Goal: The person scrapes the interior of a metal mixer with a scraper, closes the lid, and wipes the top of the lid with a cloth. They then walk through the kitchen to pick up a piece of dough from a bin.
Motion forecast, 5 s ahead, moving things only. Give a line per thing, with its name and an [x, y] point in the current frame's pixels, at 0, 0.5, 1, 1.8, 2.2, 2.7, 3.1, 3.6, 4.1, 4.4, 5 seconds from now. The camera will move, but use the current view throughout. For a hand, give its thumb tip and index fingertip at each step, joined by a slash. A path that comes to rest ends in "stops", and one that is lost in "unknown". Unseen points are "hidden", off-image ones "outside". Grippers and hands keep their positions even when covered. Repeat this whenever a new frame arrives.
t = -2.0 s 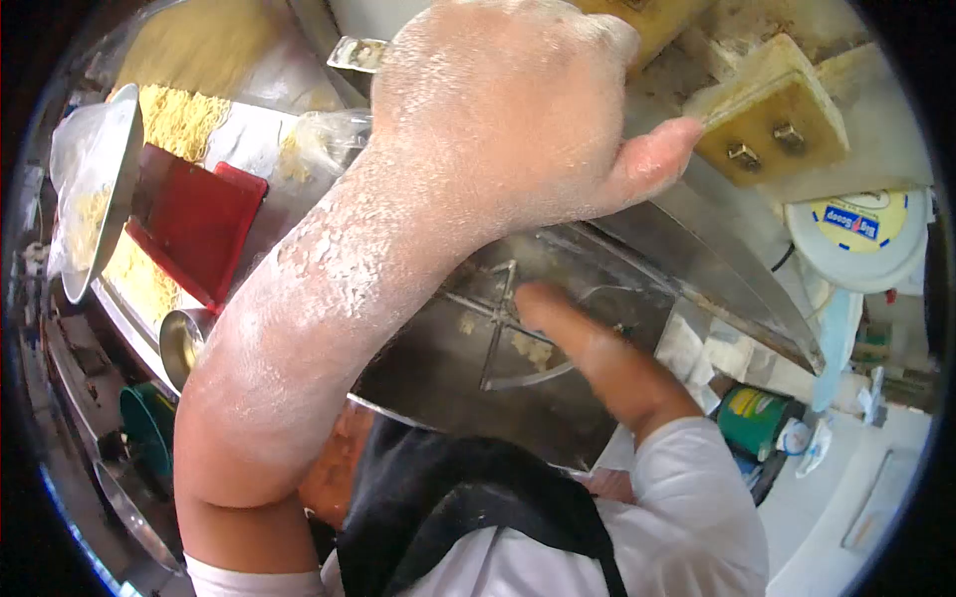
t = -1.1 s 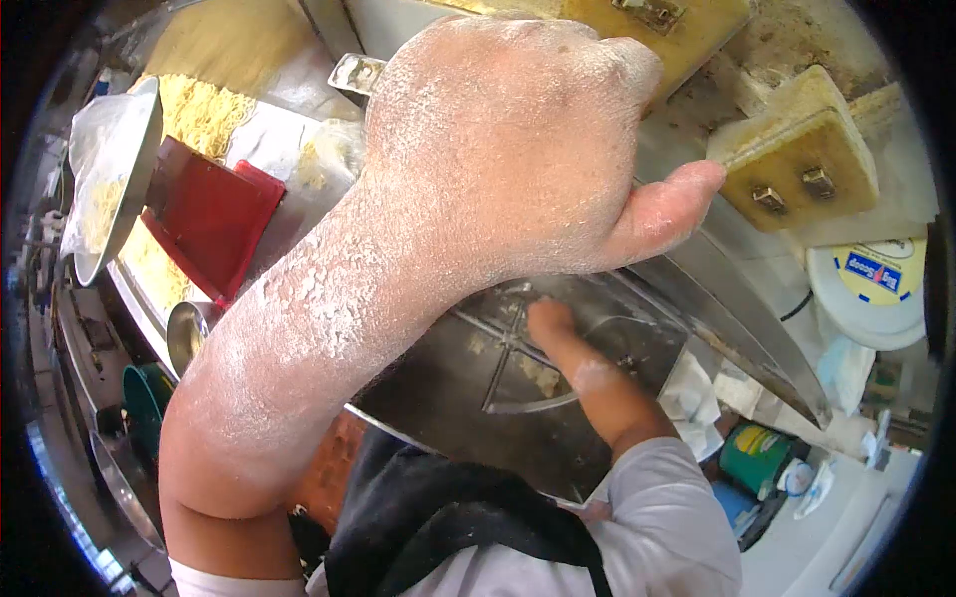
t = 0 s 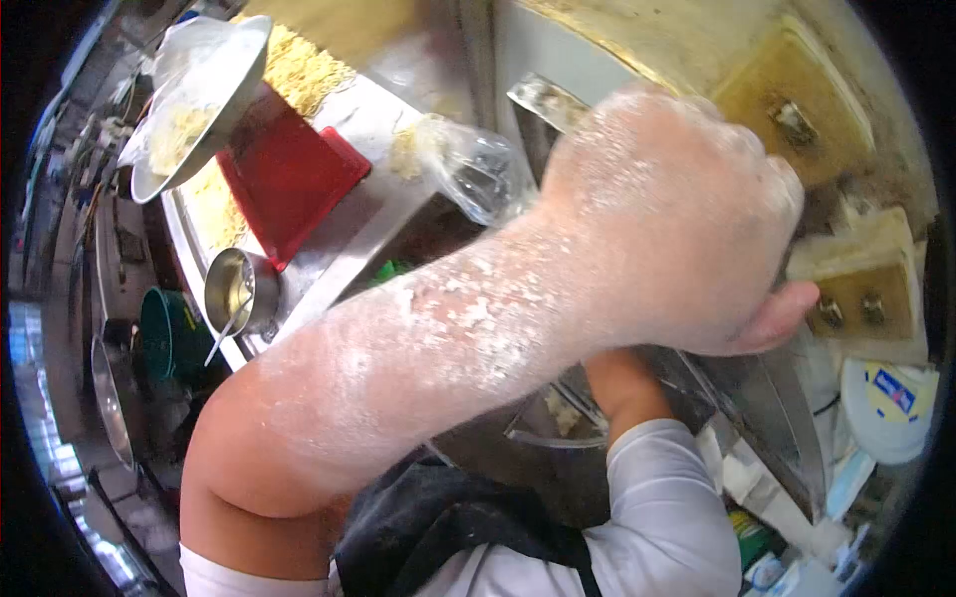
right hand: [569, 322]/[577, 309] [595, 311]/[601, 301] [583, 315]/[589, 309] [605, 355]/[607, 354] [607, 398]/[610, 399] [603, 389]/[608, 384] [637, 408]/[645, 399] [631, 397]/[643, 391] [623, 397]/[627, 393] [623, 399]/[627, 401] [652, 411]/[637, 401]

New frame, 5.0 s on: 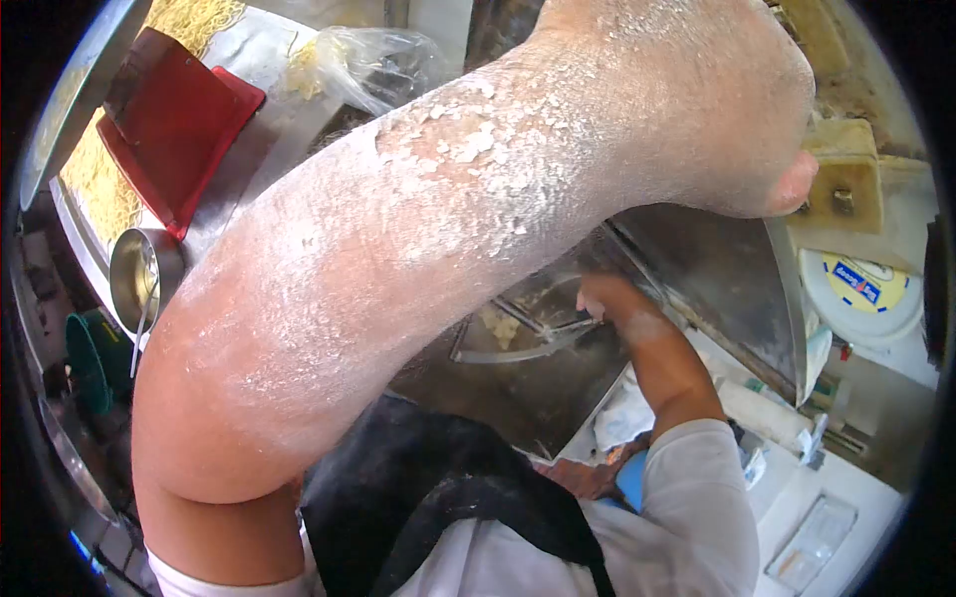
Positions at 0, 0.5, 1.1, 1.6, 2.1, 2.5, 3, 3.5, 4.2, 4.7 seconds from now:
left hand: [783, 130]/[715, 84] [783, 116]/[718, 74] [788, 133]/[713, 72] [801, 159]/[722, 93] [797, 138]/[717, 86] [788, 140]/[712, 87] [792, 139]/[723, 70] [807, 133]/[740, 70] [800, 135]/[728, 72] [812, 159]/[743, 79]
right hand: [596, 311]/[578, 303] [583, 288]/[581, 281] [564, 284]/[564, 287] [564, 277]/[565, 278] [566, 300]/[567, 298] [567, 306]/[571, 304] [573, 301]/[574, 300] [561, 296]/[563, 296] [554, 285]/[557, 285] [580, 278]/[584, 278]

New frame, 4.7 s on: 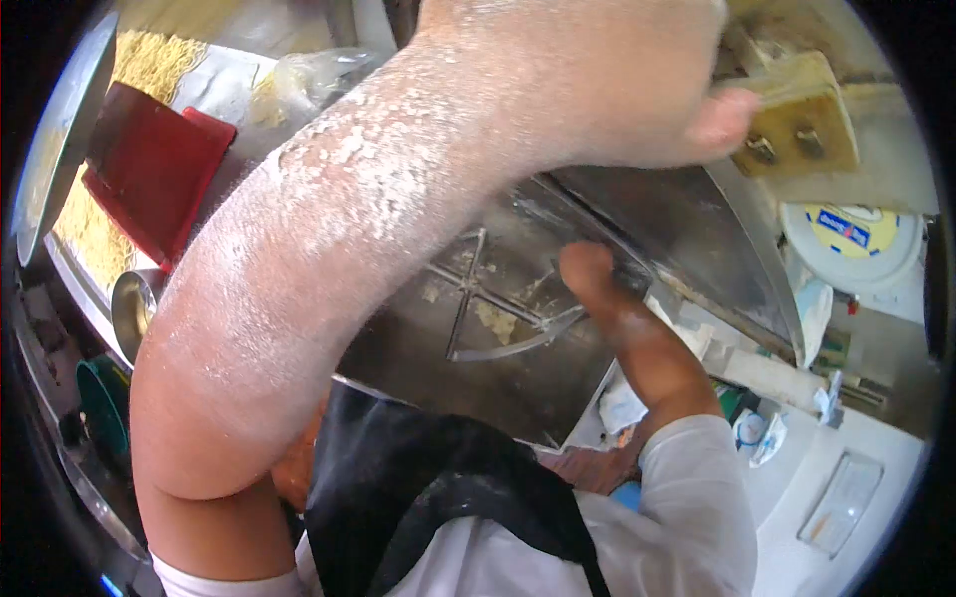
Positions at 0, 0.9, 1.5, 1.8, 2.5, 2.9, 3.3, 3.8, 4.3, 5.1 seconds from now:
metal scraper with black and red handle: hidden [556, 362] hidden hidden [532, 358] [531, 358] [540, 360] [540, 348] [549, 351] [552, 350]
left hand: [743, 93]/[650, 28] [738, 100]/[676, 32] [725, 88]/[638, 23] [732, 91]/[646, 24] [751, 113]/[682, 36] [744, 111]/[687, 35] [740, 111]/[684, 33] [747, 119]/[685, 36] [744, 118]/[686, 39] [740, 115]/[681, 33]
right hand: [565, 264]/[570, 263] [549, 389]/[555, 378] [575, 332]/[577, 326] [565, 333]/[570, 333] [543, 346]/[539, 346] [540, 348]/[531, 351] [546, 352]/[537, 359] [531, 351]/[525, 357] [536, 364]/[549, 357] [540, 365]/[554, 355]

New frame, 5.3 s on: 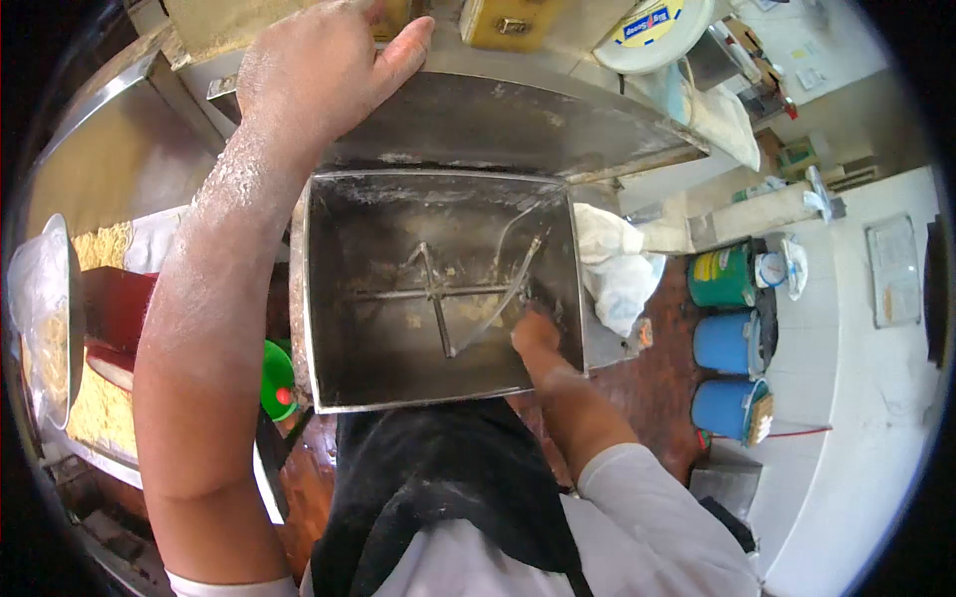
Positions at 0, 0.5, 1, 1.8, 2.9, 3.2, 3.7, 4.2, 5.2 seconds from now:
metal scraper with black and red handle: [530, 300] [526, 303] [525, 303] [475, 302] [494, 264] [456, 279] [456, 268] [491, 319] [754, 115]
left hand: [431, 27]/[380, 14] [431, 28]/[382, 22] [417, 27]/[348, 38] [422, 25]/[364, 34] [413, 27]/[361, 25] [410, 27]/[354, 33] [422, 23]/[378, 7] [427, 25]/[388, 5] [356, 139]/[293, 102]
right hand: [523, 322]/[531, 307] [525, 331]/[529, 305] [528, 326]/[533, 298] [487, 311]/[483, 320] [491, 274]/[502, 278] [467, 281]/[477, 297] [469, 275]/[479, 288] [514, 330]/[515, 327] [753, 138]/[756, 126]

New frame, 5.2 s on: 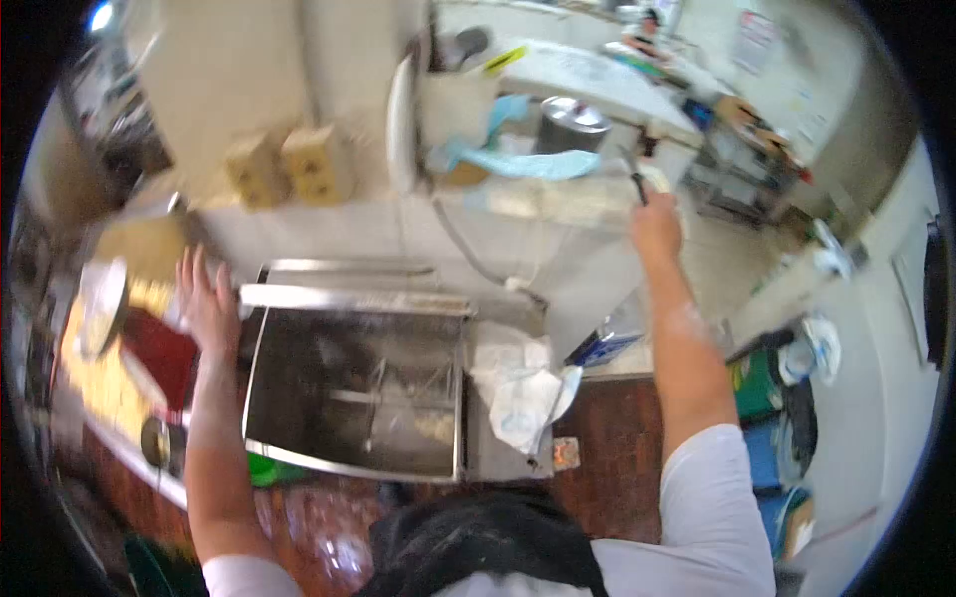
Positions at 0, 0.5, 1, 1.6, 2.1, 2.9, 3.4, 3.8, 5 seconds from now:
left hand: [223, 267]/[201, 249] [250, 332]/[223, 319] [610, 420]/[603, 411] [622, 385]/[608, 385] [637, 323]/[629, 325] [693, 351]/[689, 359] [716, 365]/[711, 374] [719, 435]/[708, 442] [737, 418]/[728, 429]
right hand: [641, 203]/[647, 188] [657, 273]/[678, 257] [665, 446]/[666, 451] [712, 468]/[708, 477] [733, 410]/[728, 414] [751, 320]/[750, 322] [746, 324]/[741, 323] [747, 312]/[741, 305] [731, 325]/[725, 324]

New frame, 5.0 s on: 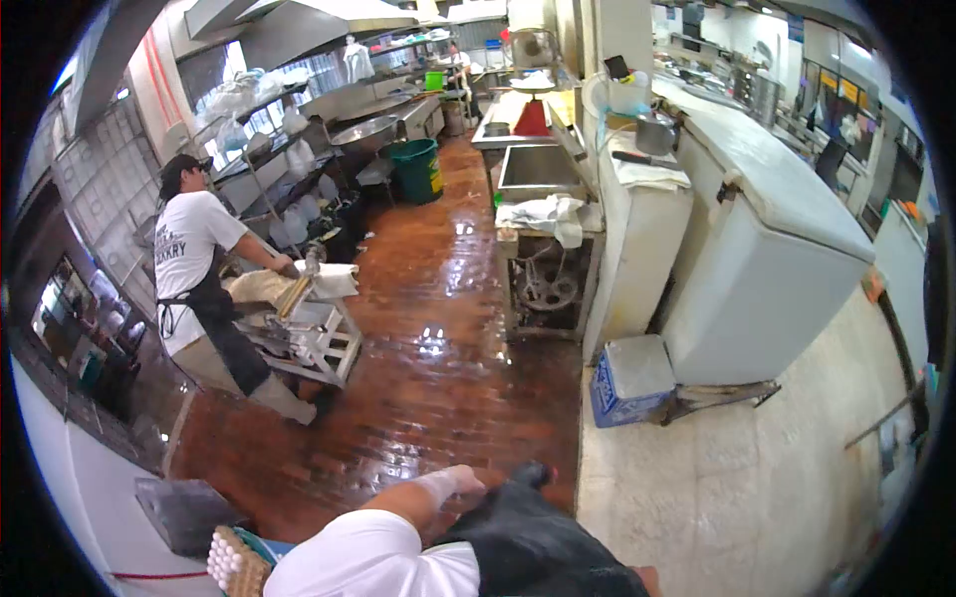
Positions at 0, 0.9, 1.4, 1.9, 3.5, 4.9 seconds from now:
left hand: [481, 487]/[472, 481] [483, 486]/[475, 490] [486, 480]/[485, 483] [483, 485]/[476, 488] [479, 479]/[482, 477] [567, 459]/[565, 431]
right hand: [624, 575]/[628, 571] [623, 570]/[624, 570] [619, 556]/[618, 568] [614, 567]/[613, 580] [606, 574]/[605, 584] [625, 497]/[646, 483]

